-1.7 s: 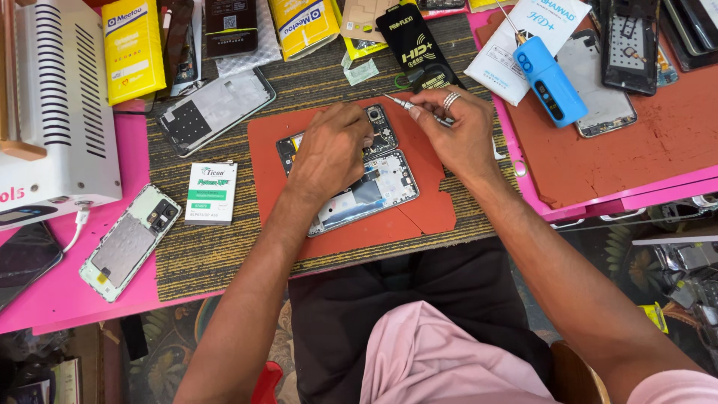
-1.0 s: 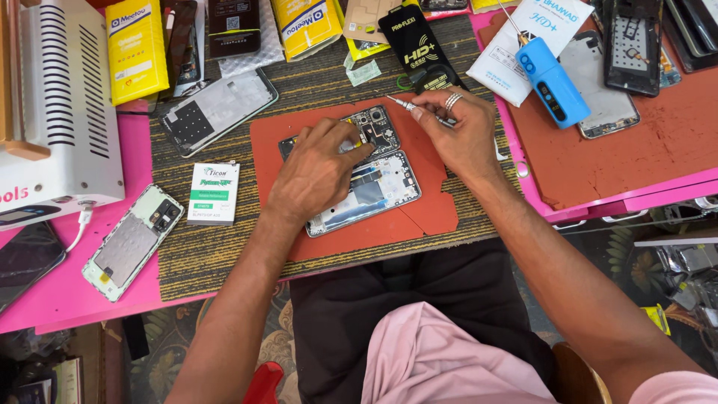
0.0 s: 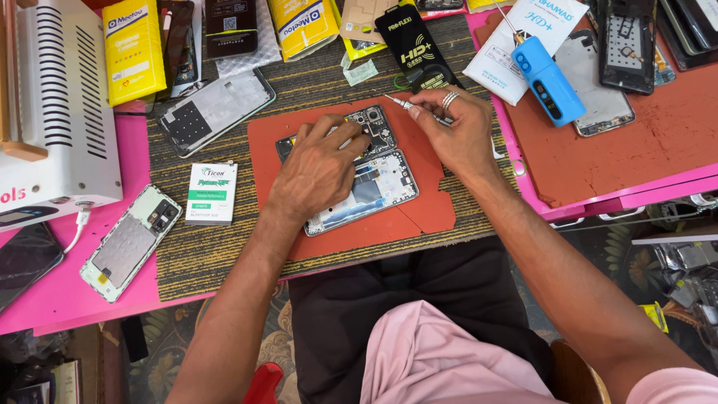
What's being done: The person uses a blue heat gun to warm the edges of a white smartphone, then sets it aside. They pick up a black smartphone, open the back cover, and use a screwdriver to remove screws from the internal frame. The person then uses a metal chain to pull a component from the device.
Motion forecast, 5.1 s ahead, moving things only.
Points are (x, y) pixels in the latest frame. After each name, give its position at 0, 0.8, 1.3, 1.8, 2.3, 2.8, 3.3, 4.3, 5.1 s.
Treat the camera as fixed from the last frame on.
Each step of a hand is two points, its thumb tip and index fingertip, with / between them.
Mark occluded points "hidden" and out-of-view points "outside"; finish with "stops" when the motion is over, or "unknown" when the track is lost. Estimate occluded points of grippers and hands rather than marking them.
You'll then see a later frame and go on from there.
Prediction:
opened phone with yellow-edged battery: (337, 140) (350, 137) (340, 109) (323, 138) (318, 144) (355, 160) (350, 132) (289, 117) (323, 131)
braided pale green charging cable: hidden hidden hidden hidden (614, 308) (582, 279) (582, 294) (624, 311) (573, 245)
left hand: (350, 160)/(362, 139) (361, 164)/(350, 109) (353, 129)/(331, 81) (320, 133)/(333, 121) (342, 162)/(320, 136) (358, 174)/(338, 159) (329, 148)/(336, 135) (273, 104)/(280, 90) (307, 116)/(311, 103)
right hand: (413, 110)/(415, 99) (538, 142)/(551, 123) (665, 206)/(669, 202) (564, 244)/(548, 246) outside (425, 366)/(437, 364) (418, 360)/(420, 354) (433, 393)/(408, 385) (414, 168)/(416, 163)

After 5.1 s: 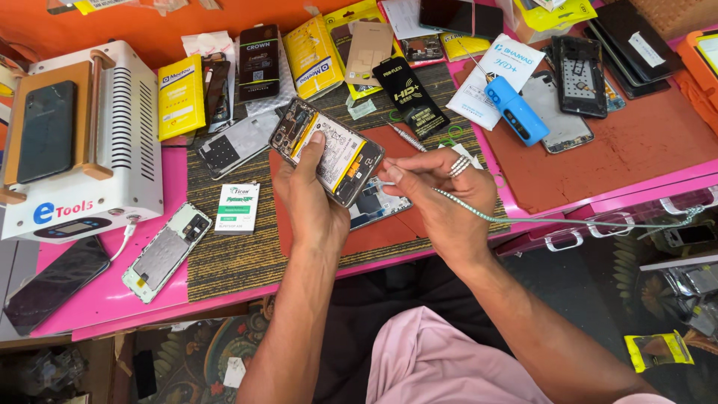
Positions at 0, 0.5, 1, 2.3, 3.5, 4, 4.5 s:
opened phone with yellow-edged battery: (328, 150) (321, 150) (306, 141) (328, 146) (319, 151) (320, 161) (299, 159)
braided pale green charging cable: (527, 221) (527, 230) (537, 233) (528, 228) (534, 233) (537, 239) (591, 237)
left hand: (315, 137)/(318, 129) (312, 135)/(309, 126) (305, 130)/(290, 117) (324, 133)/(314, 126) (324, 147)/(329, 124) (333, 155)/(334, 135) (301, 149)/(306, 129)
right hand: (398, 170)/(400, 165) (391, 177)/(391, 171) (412, 177)/(415, 172) (403, 179)/(402, 174) (401, 191)/(393, 192) (404, 198)/(395, 203) (486, 165)/(446, 167)

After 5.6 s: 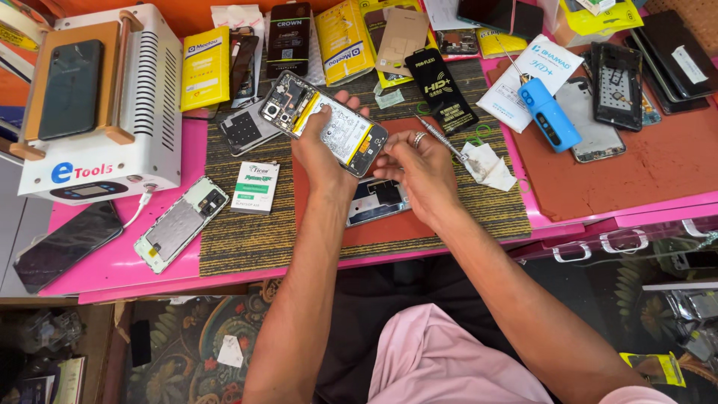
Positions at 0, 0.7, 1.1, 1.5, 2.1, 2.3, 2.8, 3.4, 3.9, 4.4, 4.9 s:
opened phone with yellow-edged battery: (324, 123) (342, 108) (335, 115) (350, 124) (363, 143) (356, 146) stops
pale green phone midframe: (182, 223) (182, 223) (182, 223) (182, 223) (182, 223) (182, 223) (182, 223) (194, 213) (193, 216) (203, 205) (199, 209)
small SIM card tray: hidden hidden (390, 152) (407, 154) (407, 156) (396, 156) hidden hidden (207, 199) stops
left hand: (324, 111)/(329, 94) (355, 102)/(359, 90) (337, 105)/(340, 91) (353, 118)/(353, 106) (362, 153)/(375, 112) (359, 149)/(362, 119) (303, 173)/(304, 167) (178, 230)/(169, 205) (199, 245)/(155, 188) (222, 221)/(146, 189) (264, 191)/(232, 167)
right hand: (391, 145)/(388, 148) (401, 141)/(398, 152) (399, 146)/(398, 155) (419, 153)/(414, 160) (422, 157)/(416, 165) (411, 157)/(405, 165) (403, 160)/(397, 157) (440, 158)/(437, 153) (434, 162)/(431, 156) stops

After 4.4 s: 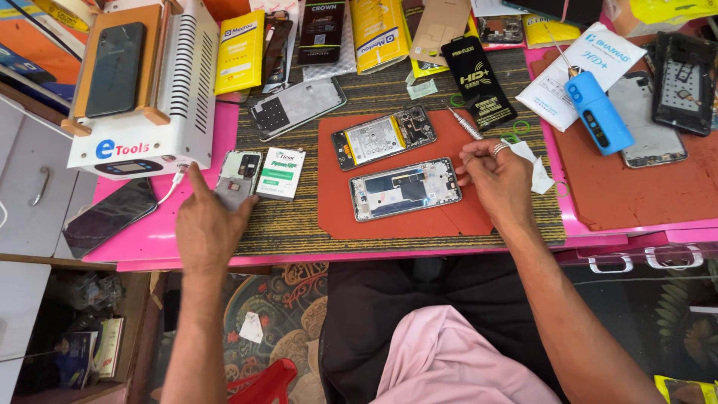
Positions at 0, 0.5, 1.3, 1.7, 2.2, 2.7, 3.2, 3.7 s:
opened phone with yellow-edged battery: (384, 137) (384, 137) (404, 141) (408, 152) (405, 144) stops
silver precision screwdriver: (467, 125) (467, 125) (467, 125) (467, 125) (467, 125) (494, 114) (502, 138) (495, 145)
left hand: (252, 202)/(185, 167) (293, 175)/(264, 150) (411, 165)/(409, 112) (427, 178)/(421, 135) (412, 162)/(407, 124) (418, 174)/(430, 147) (411, 166)/(420, 151) (419, 145)/(421, 143)
right hand: (466, 155)/(464, 150) (468, 156)/(465, 152) (467, 157)/(464, 151) (437, 208)/(461, 158) (446, 213)/(460, 167) (514, 126)/(517, 111) (510, 106)/(518, 92) (498, 116)/(505, 108)

